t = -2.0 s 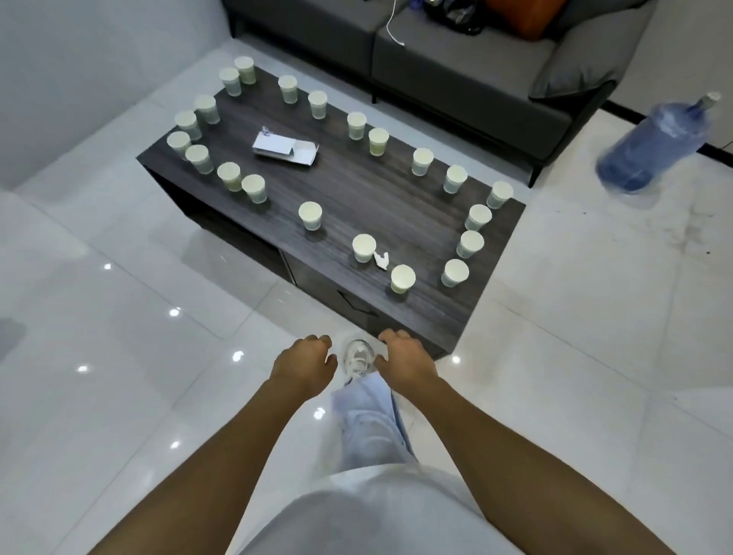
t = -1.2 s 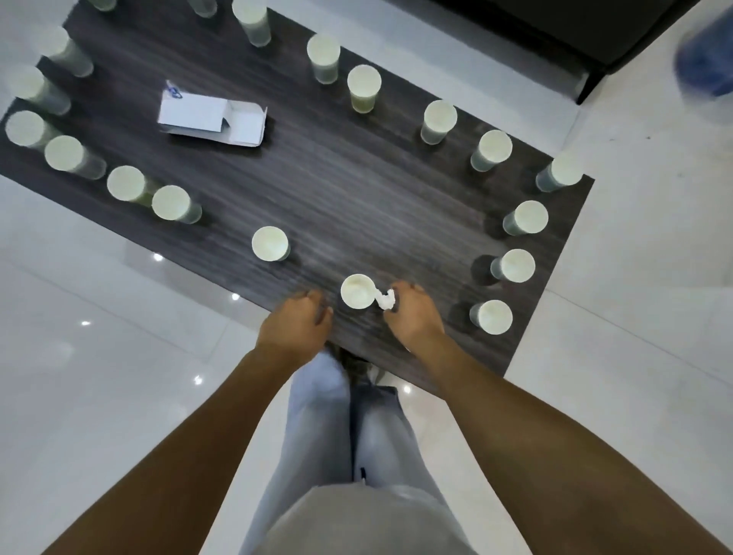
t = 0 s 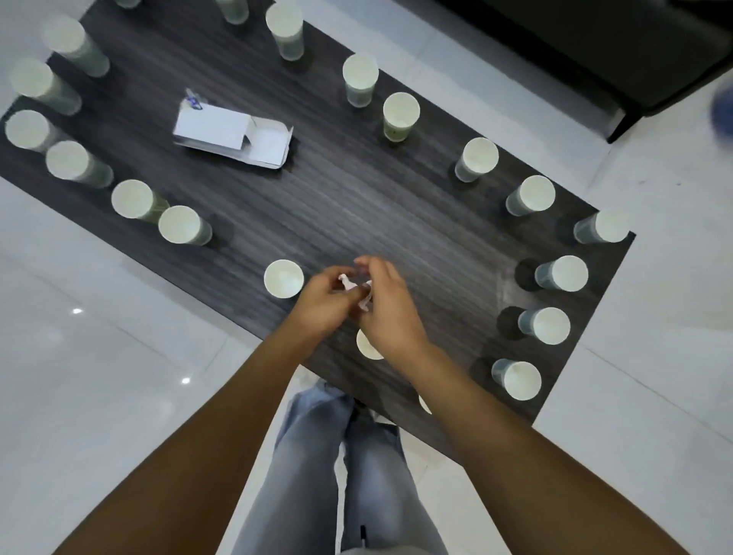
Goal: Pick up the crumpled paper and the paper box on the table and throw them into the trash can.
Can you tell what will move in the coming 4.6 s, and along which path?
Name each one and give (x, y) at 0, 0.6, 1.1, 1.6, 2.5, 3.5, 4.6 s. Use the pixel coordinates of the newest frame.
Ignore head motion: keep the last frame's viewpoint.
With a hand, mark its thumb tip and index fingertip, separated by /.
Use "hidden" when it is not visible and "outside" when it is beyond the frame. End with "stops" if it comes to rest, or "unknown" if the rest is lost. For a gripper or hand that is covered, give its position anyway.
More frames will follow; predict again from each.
crumpled white paper: (355, 287) (209, 216) (138, 144) (148, 152) (240, 228) outside outside
white paper box: (233, 134) (233, 134) (227, 129) (245, 146) (339, 291) outside outside
left hand: (363, 288)/(363, 275) (210, 214)/(214, 206) (127, 141)/(138, 132) (138, 151)/(148, 139) (211, 220)/(243, 218) outside outside
right hand: (356, 306)/(354, 262) (257, 232)/(261, 196) (201, 139)/(204, 105) (215, 157)/(196, 102) (278, 293)/(333, 220) outside outside

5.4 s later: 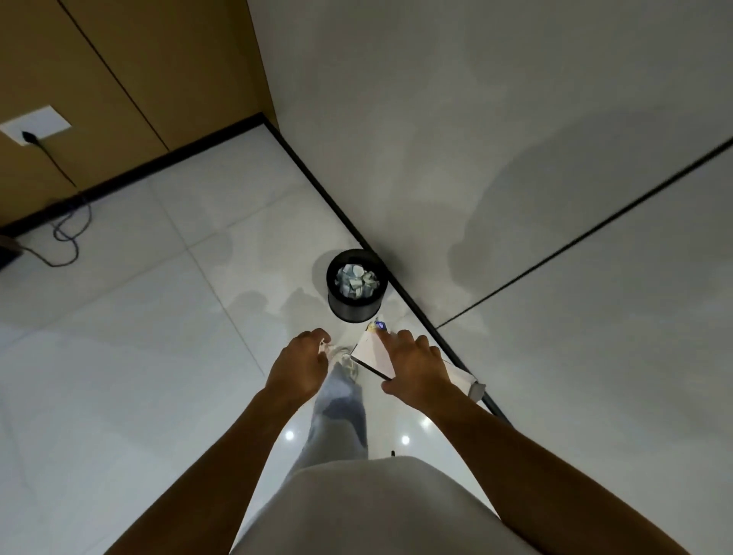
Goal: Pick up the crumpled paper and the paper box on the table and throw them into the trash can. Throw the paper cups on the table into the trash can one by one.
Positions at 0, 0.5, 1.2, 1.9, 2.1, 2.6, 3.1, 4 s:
crumpled white paper: (324, 347) (344, 253) (355, 268) hidden hidden hidden hidden hidden
white paper box: (399, 360) (389, 259) (385, 275) (354, 285) (348, 274) (351, 276) (351, 276) hidden
left hand: (324, 346)/(327, 336) (337, 252)/(340, 246) (354, 267)/(349, 263) (318, 281)/(316, 279) (318, 281)/(316, 278) (294, 294)/(290, 296) (244, 529)/(238, 530) outside
right hand: (381, 379)/(384, 322) (376, 272)/(380, 233) (377, 285)/(379, 257) (341, 282)/(351, 266) (346, 279)/(349, 266) (313, 282)/(305, 272) (240, 488)/(223, 477) outside

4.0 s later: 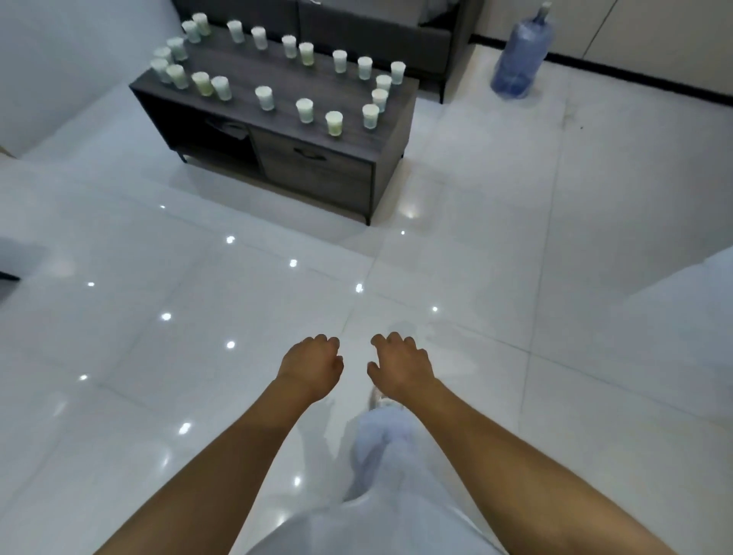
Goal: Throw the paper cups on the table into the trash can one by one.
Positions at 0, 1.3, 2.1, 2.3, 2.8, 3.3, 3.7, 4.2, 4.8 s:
blue paper cup: (305, 110) (305, 110) (305, 110) (305, 110) (308, 110) (310, 120) (322, 97) (345, 108) (376, 256)
green paper cup: (334, 122) (334, 122) (334, 122) (334, 122) (333, 122) (332, 125) (341, 107) (344, 131) (351, 292)
left hand: (339, 350)/(333, 343) (298, 79)/(296, 84) (301, 60)/(300, 66) (299, 64)/(299, 69) (314, 102)/(316, 96) (309, 113)/(317, 105) (317, 86)/(331, 84) (334, 96)/(351, 100) (364, 244)/(384, 260)
right hand: (371, 359)/(376, 340) (324, 91)/(328, 89) (330, 67)/(336, 66) (327, 76)/(335, 76) (321, 113)/(331, 106) (326, 116)/(330, 110) (331, 95)/(343, 91) (335, 113)/(355, 114) (343, 272)/(368, 285)

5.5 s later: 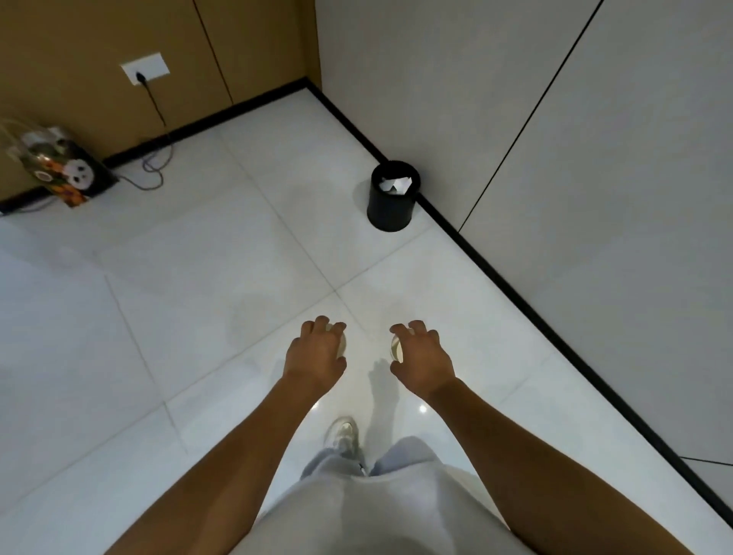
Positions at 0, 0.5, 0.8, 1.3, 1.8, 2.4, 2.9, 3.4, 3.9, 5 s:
blue paper cup: (336, 342) (411, 203) (430, 156) (415, 109) (400, 119) (387, 168) (385, 175) (388, 176) (388, 176) hidden
green paper cup: (400, 348) (461, 210) (471, 157) (447, 105) (415, 114) (394, 160) (390, 166) (395, 168) (395, 168) hidden
left hand: (341, 353)/(342, 320) (418, 206)/(414, 185) (439, 156)/(431, 139) (423, 104)/(411, 95) (406, 114)/(391, 109) (393, 164)/(380, 162) (391, 170)/(379, 171) (394, 144)/(384, 148) (405, 155)/(393, 168) (444, 515)/(441, 533)
right hand: (398, 361)/(393, 326) (461, 215)/(456, 192) (473, 160)/(467, 141) (447, 105)/(440, 92) (415, 113)/(408, 102) (393, 161)/(387, 152) (392, 169)/(385, 161) (399, 135)/(389, 134) (401, 143)/(386, 150) (410, 490)/(392, 514)

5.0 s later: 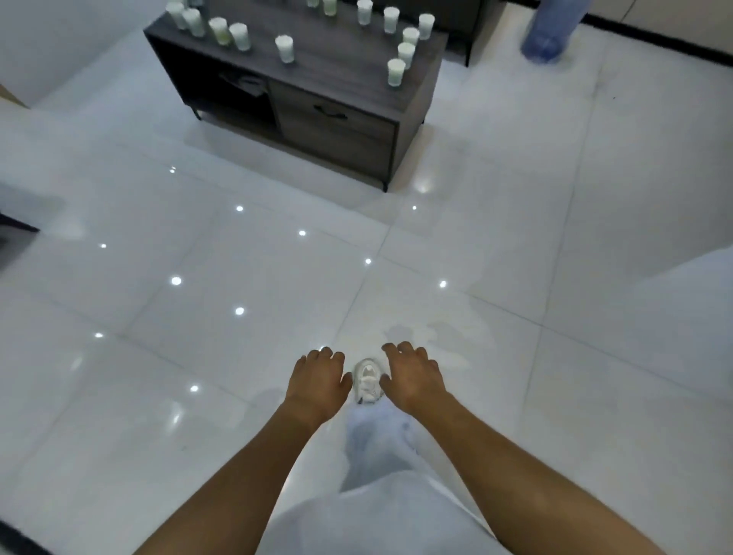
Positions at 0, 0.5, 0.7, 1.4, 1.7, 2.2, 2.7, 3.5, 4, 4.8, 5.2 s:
pale blue paper cup: (240, 35) (240, 35) (240, 35) (240, 35) (240, 35) (240, 35) (240, 35) (242, 35) (249, 21) outside (277, 47)
pale blue paper cup: (285, 48) (285, 48) (285, 48) (285, 48) (285, 48) (285, 48) (285, 48) (283, 48) (277, 29) outside (267, 58)
left hand: (350, 368)/(341, 355) (325, 213)/(317, 213) (314, 170)/(308, 172) (251, 46)/(247, 52) (248, 1)/(245, 8) outside outside (239, 36)/(248, 27) (244, 20)/(255, 14) outside (267, 40)/(292, 44)
right hand: (384, 371)/(386, 347) (361, 219)/(361, 207) (348, 179)/(349, 169) (285, 58)/(289, 55) (279, 13)/(283, 11) outside outside (275, 46)/(284, 42) (270, 26)/(278, 25) outside (258, 49)/(284, 54)

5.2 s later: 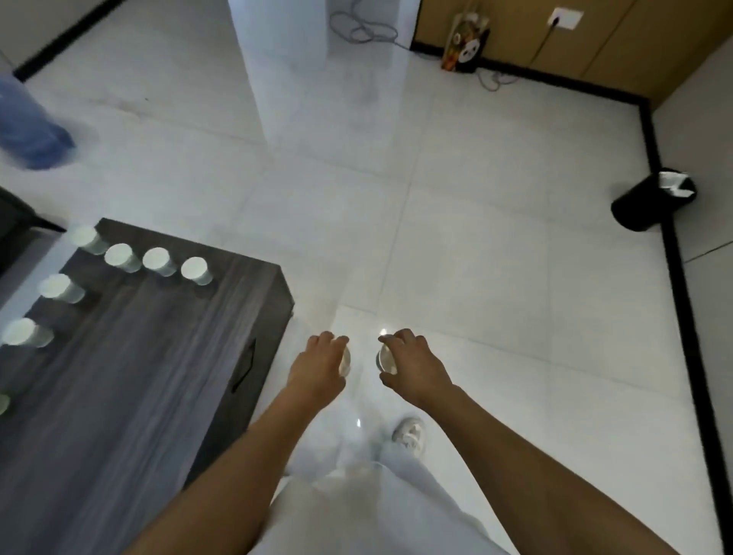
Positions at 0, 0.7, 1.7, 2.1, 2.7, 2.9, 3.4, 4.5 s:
pale blue paper cup: (341, 360) (588, 269) outside outside outside outside (729, 130) (674, 179)
pale blue paper cup: (387, 359) (626, 291) outside outside outside outside outside (685, 178)
left hand: (341, 373)/(344, 334) (592, 273)/(604, 252) outside outside outside outside outside/(729, 121) (683, 178)/(674, 169)
right hand: (382, 371)/(381, 334) (620, 291)/(632, 272) outside outside outside outside outside (679, 179)/(676, 171)

